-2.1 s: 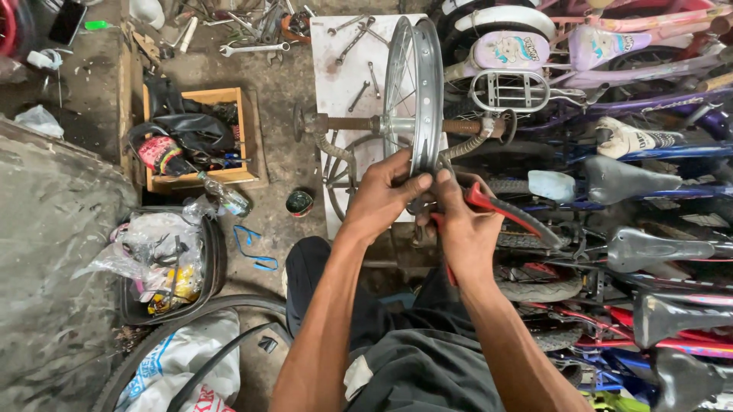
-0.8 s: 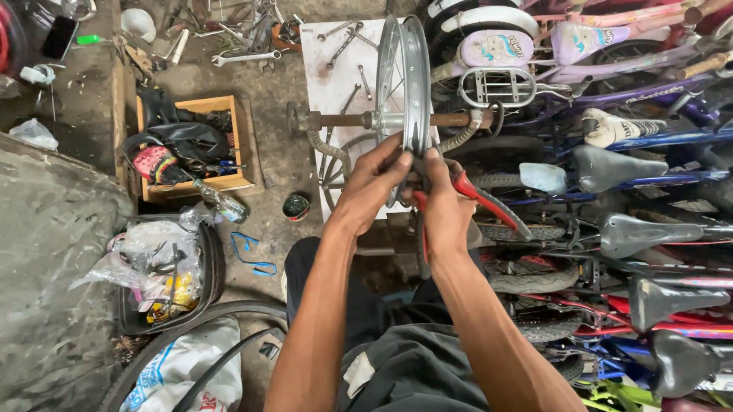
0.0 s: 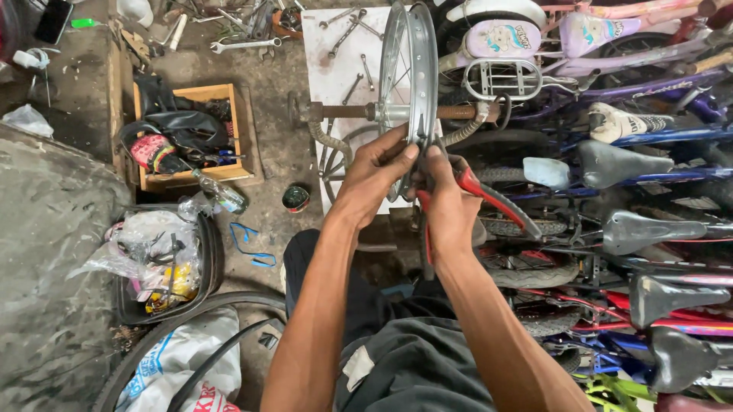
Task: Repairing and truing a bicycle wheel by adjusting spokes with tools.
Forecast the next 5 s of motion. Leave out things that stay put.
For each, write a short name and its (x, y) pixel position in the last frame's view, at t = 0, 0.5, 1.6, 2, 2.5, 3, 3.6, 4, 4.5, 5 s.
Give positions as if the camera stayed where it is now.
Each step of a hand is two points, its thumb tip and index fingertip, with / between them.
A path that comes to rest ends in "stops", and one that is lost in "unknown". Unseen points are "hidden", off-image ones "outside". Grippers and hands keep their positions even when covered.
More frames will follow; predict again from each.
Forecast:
red and black handled pliers: (458, 189) (448, 173) (473, 208) (473, 208) (475, 208) (472, 209) (470, 209) (469, 210) (473, 210) (486, 208)
left hand: (417, 150)/(422, 124) (422, 147)/(424, 136) (412, 152)/(420, 127) (410, 150)/(418, 130) (412, 143)/(415, 129) (416, 141)/(418, 129) (416, 126)/(414, 118) (330, 119)/(324, 117) (181, 222)/(170, 215) (403, 197)/(408, 146)
right hand: (438, 149)/(431, 158) (424, 133)/(435, 146) (442, 174)/(443, 179) (441, 174)/(444, 173) (441, 175)/(444, 174) (440, 176)/(445, 175) (437, 177)/(443, 178) (436, 177)/(442, 176) (438, 178)/(439, 179) (458, 173)/(451, 177)

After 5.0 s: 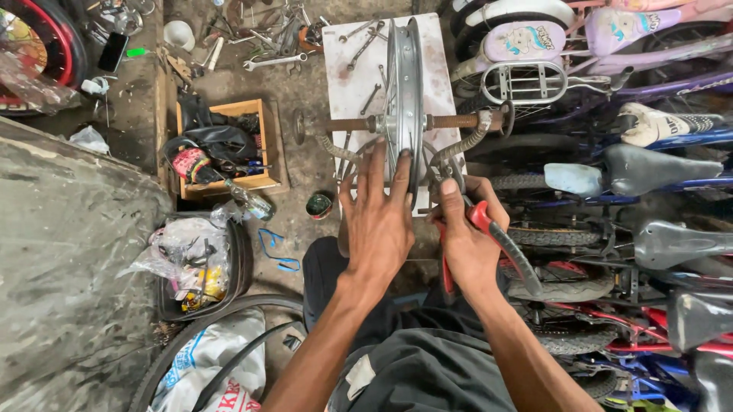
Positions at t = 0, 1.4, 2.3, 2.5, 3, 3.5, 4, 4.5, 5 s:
red and black handled pliers: (476, 220) (475, 215) (476, 207) (468, 209) (464, 201) (436, 192) (436, 202) (441, 150) (476, 222)
left hand: (399, 206)/(401, 157) (408, 182)/(410, 165) (406, 160)/(399, 144) (408, 160)/(400, 146) (424, 177)/(417, 141) (417, 169)/(410, 132) (414, 172)/(408, 125) (406, 165)/(403, 123) (404, 159)/(401, 111)
right hand: (447, 184)/(443, 188) (444, 182)/(441, 188) (446, 179)/(440, 179) (438, 182)/(433, 184) (432, 175)/(430, 173) (407, 169)/(423, 165) (441, 199)/(442, 178) (416, 146)/(432, 140) (436, 197)/(444, 206)

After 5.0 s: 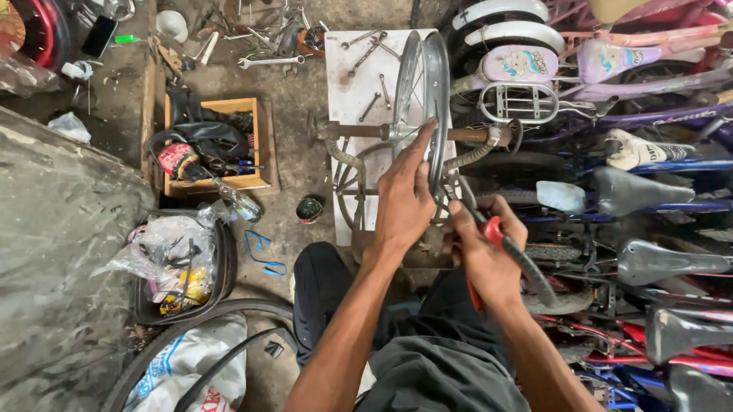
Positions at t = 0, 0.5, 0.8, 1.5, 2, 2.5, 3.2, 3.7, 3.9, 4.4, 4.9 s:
small silver spoked bicycle wheel: (421, 126) (438, 121) (438, 121) (431, 123) (428, 121) (433, 120) (431, 122) (428, 123) (426, 126) stops
red and black handled pliers: (493, 232) (485, 238) (474, 240) stops
left hand: (423, 167)/(427, 120) (572, 376)/(581, 324) (514, 314)/(562, 287) (426, 161)/(430, 126) (419, 164)/(428, 133) (425, 160)/(431, 134) (425, 145)/(430, 123) (427, 139)/(429, 130) (422, 133)/(423, 123) (425, 112)/(421, 104) (293, 145)/(289, 143)
right hand: (455, 206)/(460, 215) (450, 212)/(458, 212) (441, 216)/(449, 217) stops

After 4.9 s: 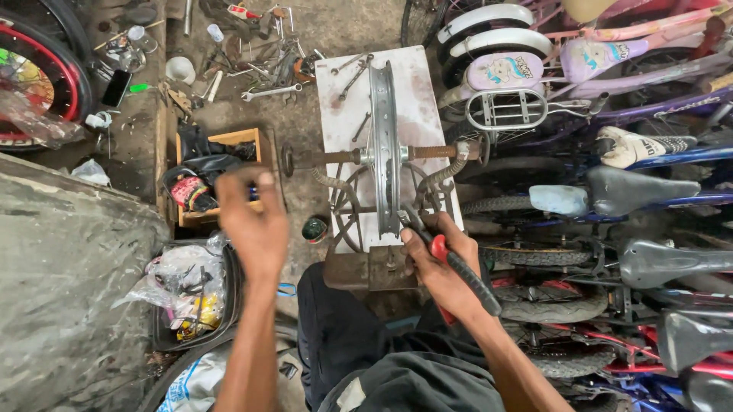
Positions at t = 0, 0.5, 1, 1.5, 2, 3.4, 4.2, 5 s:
left hand: (260, 179)/(257, 178) (291, 199)/(290, 161) (381, 174)/(387, 151) (385, 167)/(386, 152) (382, 168)/(383, 161) (386, 188)/(388, 164) (387, 191)/(391, 180) (389, 196)/(388, 188)

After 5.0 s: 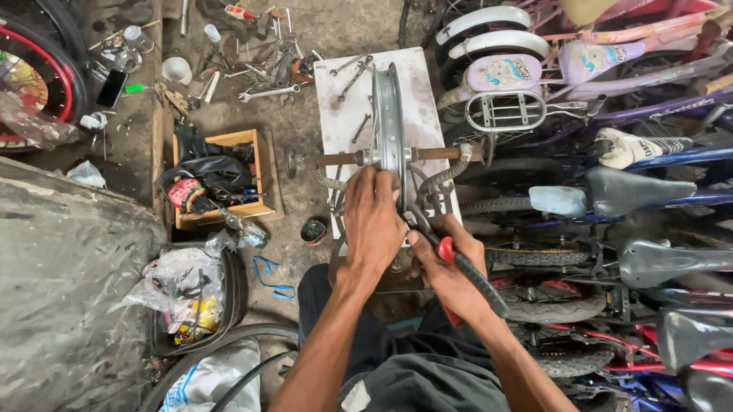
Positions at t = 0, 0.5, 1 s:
left hand: (391, 197)/(390, 188) (386, 207)/(385, 202) (383, 206)/(380, 200)

